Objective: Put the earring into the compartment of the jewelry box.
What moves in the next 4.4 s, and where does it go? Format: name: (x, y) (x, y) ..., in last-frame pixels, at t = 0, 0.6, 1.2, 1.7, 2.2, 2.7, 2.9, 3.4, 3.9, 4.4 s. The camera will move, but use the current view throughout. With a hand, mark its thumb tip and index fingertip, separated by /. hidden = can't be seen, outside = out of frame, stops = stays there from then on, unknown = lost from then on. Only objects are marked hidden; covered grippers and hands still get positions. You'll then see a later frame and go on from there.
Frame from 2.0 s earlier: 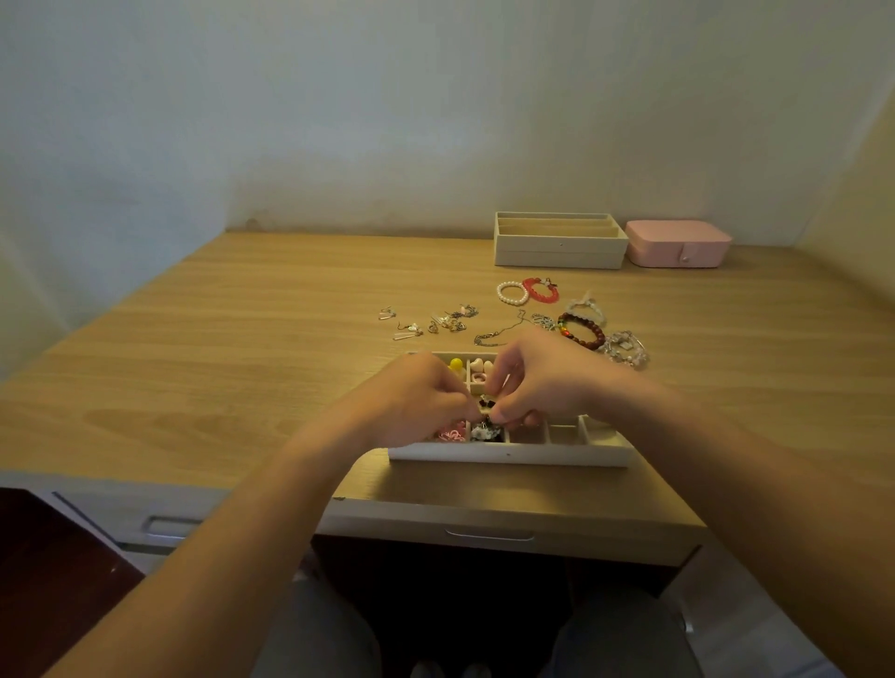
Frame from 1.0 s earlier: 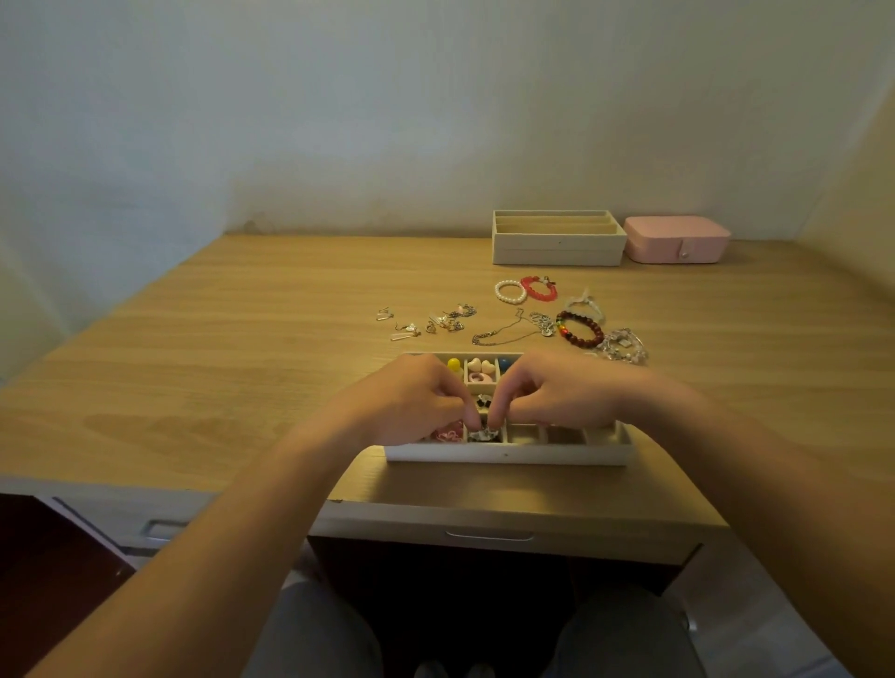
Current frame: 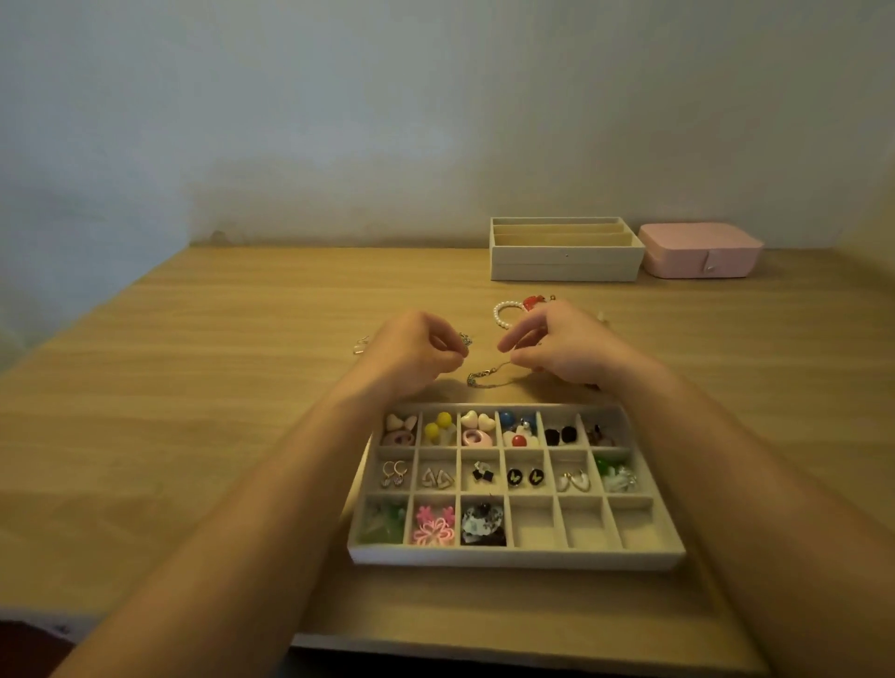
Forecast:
gold hoop earring: (449, 356) (456, 341) (450, 326) (454, 314) (465, 307) (457, 313) (451, 309) (510, 376) (526, 511) (529, 516)
left hand: (464, 359)/(471, 353) (452, 360)/(449, 344) (452, 324)/(448, 321) (451, 315)/(448, 305) (460, 327)/(466, 315) (447, 310)/(456, 318) (447, 305)/(457, 318) (492, 352)/(484, 360) (497, 491)/(511, 496) (502, 491)/(528, 514)
right hand: (506, 353)/(492, 349) (465, 339)/(450, 336) (442, 320)/(442, 320) (458, 312)/(455, 315) (467, 307)/(460, 318) (462, 308)/(457, 308) (455, 309)/(456, 309) (509, 380)/(513, 381) (524, 514)/(520, 517) (530, 487)/(513, 496)

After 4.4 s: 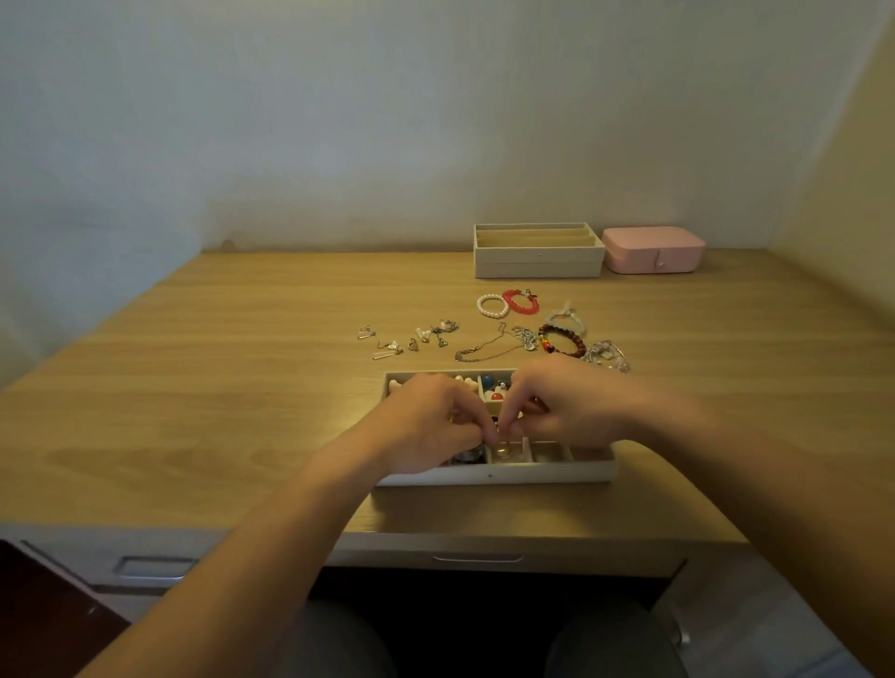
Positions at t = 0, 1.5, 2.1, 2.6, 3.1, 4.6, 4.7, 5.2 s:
gold hoop earring: (424, 333) (443, 318) (475, 328) (491, 363) (501, 402) (506, 446) stops
left hand: (482, 430)/(503, 444) (427, 309)/(422, 317) (478, 324)/(472, 327) (491, 357)/(492, 352) (499, 400)/(494, 395) (481, 414)/(488, 413) (471, 417)/(488, 421) (452, 391)/(460, 396)
right hand: (505, 426)/(492, 436) (447, 310)/(434, 306) (476, 332)/(467, 325) (492, 364)/(492, 360) (499, 402)/(497, 406) (512, 447)/(503, 453) (508, 449)/(504, 447) (504, 410)/(492, 421)

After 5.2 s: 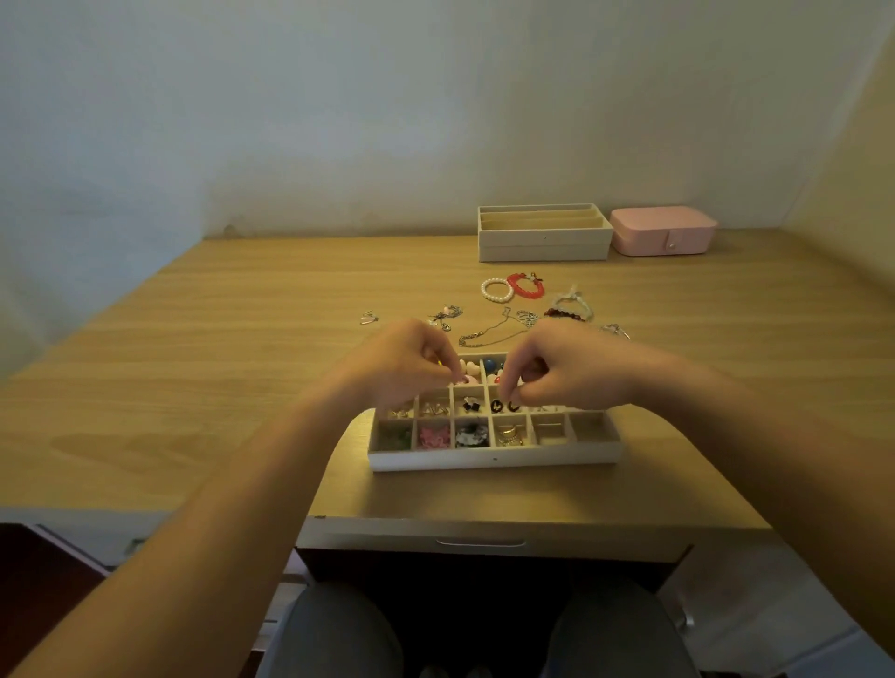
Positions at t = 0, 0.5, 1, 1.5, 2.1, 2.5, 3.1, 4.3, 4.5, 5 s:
long pearl drop earring: (389, 339) (388, 338) (408, 302) (430, 278) (519, 326) (559, 397) (559, 422) (545, 432) (552, 433) (555, 434)
left hand: (454, 375)/(463, 381) (376, 339)/(378, 332) (407, 304)/(405, 304) (422, 281)/(420, 281) (513, 348)/(507, 339) (538, 412)/(549, 404) (544, 432)/(555, 429) (520, 407)/(540, 424) (520, 411)/(550, 427) (527, 413)/(551, 429)
right hand: (507, 394)/(494, 406) (453, 303)/(437, 313) (429, 299)/(403, 284) (451, 281)/(437, 280) (522, 288)/(522, 290) (550, 373)/(551, 376) (553, 406)/(552, 405) (544, 409)/(540, 411) (559, 406)/(538, 420) (555, 403)/(540, 422)

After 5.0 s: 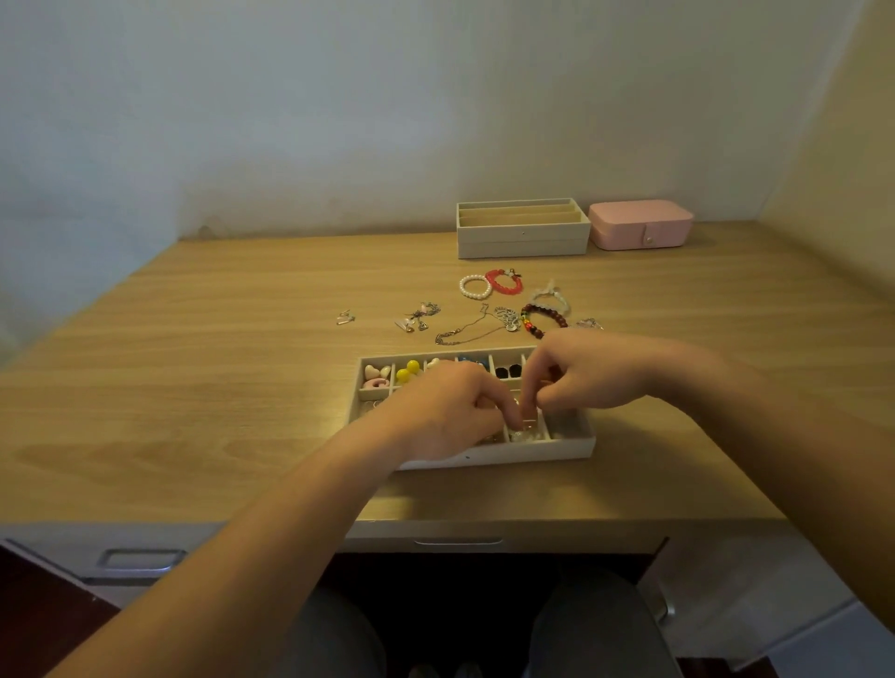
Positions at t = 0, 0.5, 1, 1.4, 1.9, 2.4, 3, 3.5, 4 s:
long pearl drop earring: (406, 326) (406, 326) (415, 324) (409, 324) (439, 272) (455, 311) (514, 338) (524, 413) (514, 415)
left hand: (500, 410)/(523, 426) (383, 323)/(394, 317) (418, 318)/(408, 315) (412, 322)/(407, 316) (450, 272)/(439, 269) (466, 276)/(465, 278) (498, 362)/(509, 348) (527, 427)/(526, 415) (502, 419)/(507, 408)
right hand: (528, 399)/(513, 419) (461, 315)/(440, 327) (450, 302)/(436, 311) (458, 300)/(445, 310) (437, 272)/(432, 270) (467, 284)/(457, 279) (522, 316)/(518, 314) (523, 399)/(520, 396) (522, 417)/(515, 404)

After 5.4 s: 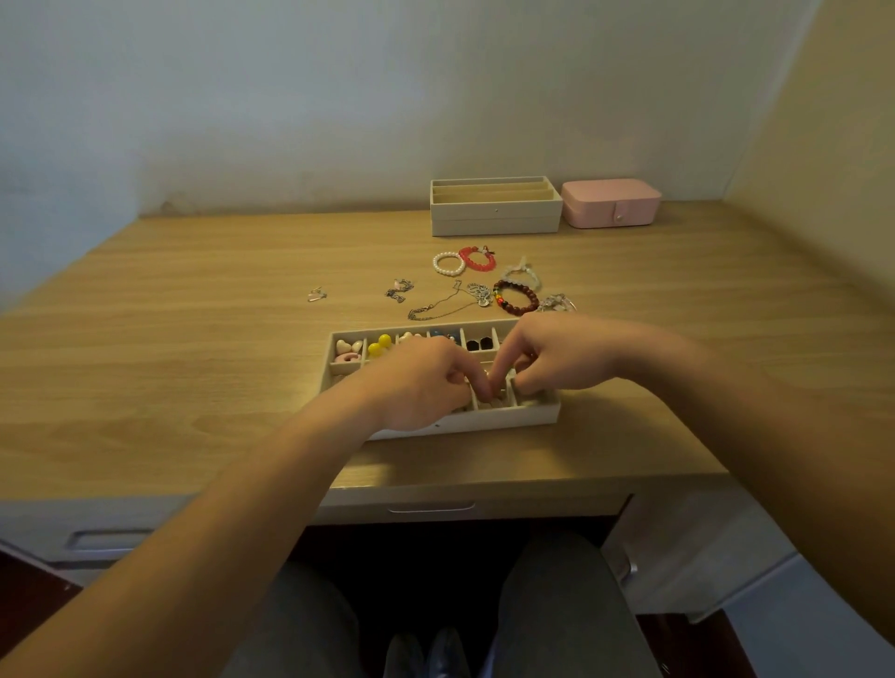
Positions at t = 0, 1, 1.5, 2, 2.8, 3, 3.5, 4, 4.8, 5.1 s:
white compartment jewelry tray: (436, 380) (436, 380) (409, 374) (353, 367) stops
long pearl drop earring: (494, 397) (404, 382) stops
small silver earrings: (317, 295) (317, 295) (317, 295) (320, 293) (374, 273) (388, 284) (394, 297) (403, 307) (425, 317) (435, 338)
left hand: (466, 383)/(494, 398) (389, 329)/(392, 315) (335, 320)/(340, 323) (323, 295)/(317, 290) (372, 275)/(371, 267) (384, 281)/(386, 278) (378, 299)/(385, 322) (387, 318)/(402, 347) (406, 343)/(421, 330) (421, 366)/(419, 358)
right hand: (504, 383)/(479, 390) (461, 322)/(457, 322) (406, 312)/(414, 318) (357, 310)/(367, 313) (376, 279)/(376, 270) (390, 287)/(392, 283) (409, 296)/(402, 287) (405, 276)/(404, 263) (426, 298)/(423, 286) (442, 329)/(440, 319)

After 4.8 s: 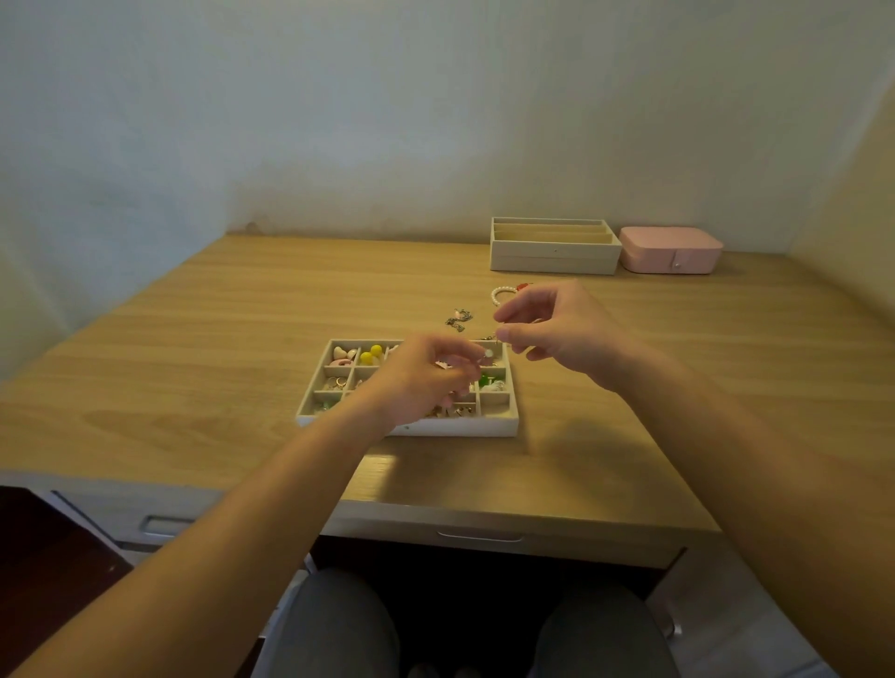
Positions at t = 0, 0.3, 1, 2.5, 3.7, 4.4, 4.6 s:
small silver earrings: (489, 350) (497, 370) (492, 397) (495, 401) (492, 421) stops
silver earring with round pearl: (461, 316) (461, 316) (461, 316) (461, 316) (468, 317) (474, 285) (469, 280)
left hand: (472, 373)/(487, 362) (484, 396)/(483, 388) (485, 397)/(492, 402) (490, 393)/(502, 404) (468, 310)/(460, 311) (470, 275)/(468, 267) (459, 268)/(457, 260)
right hand: (495, 332)/(494, 321) (506, 363)/(505, 353) (493, 400)/(486, 377) (498, 374)/(483, 381) (507, 292)/(491, 290) (469, 294)/(468, 282) (476, 294)/(470, 290)

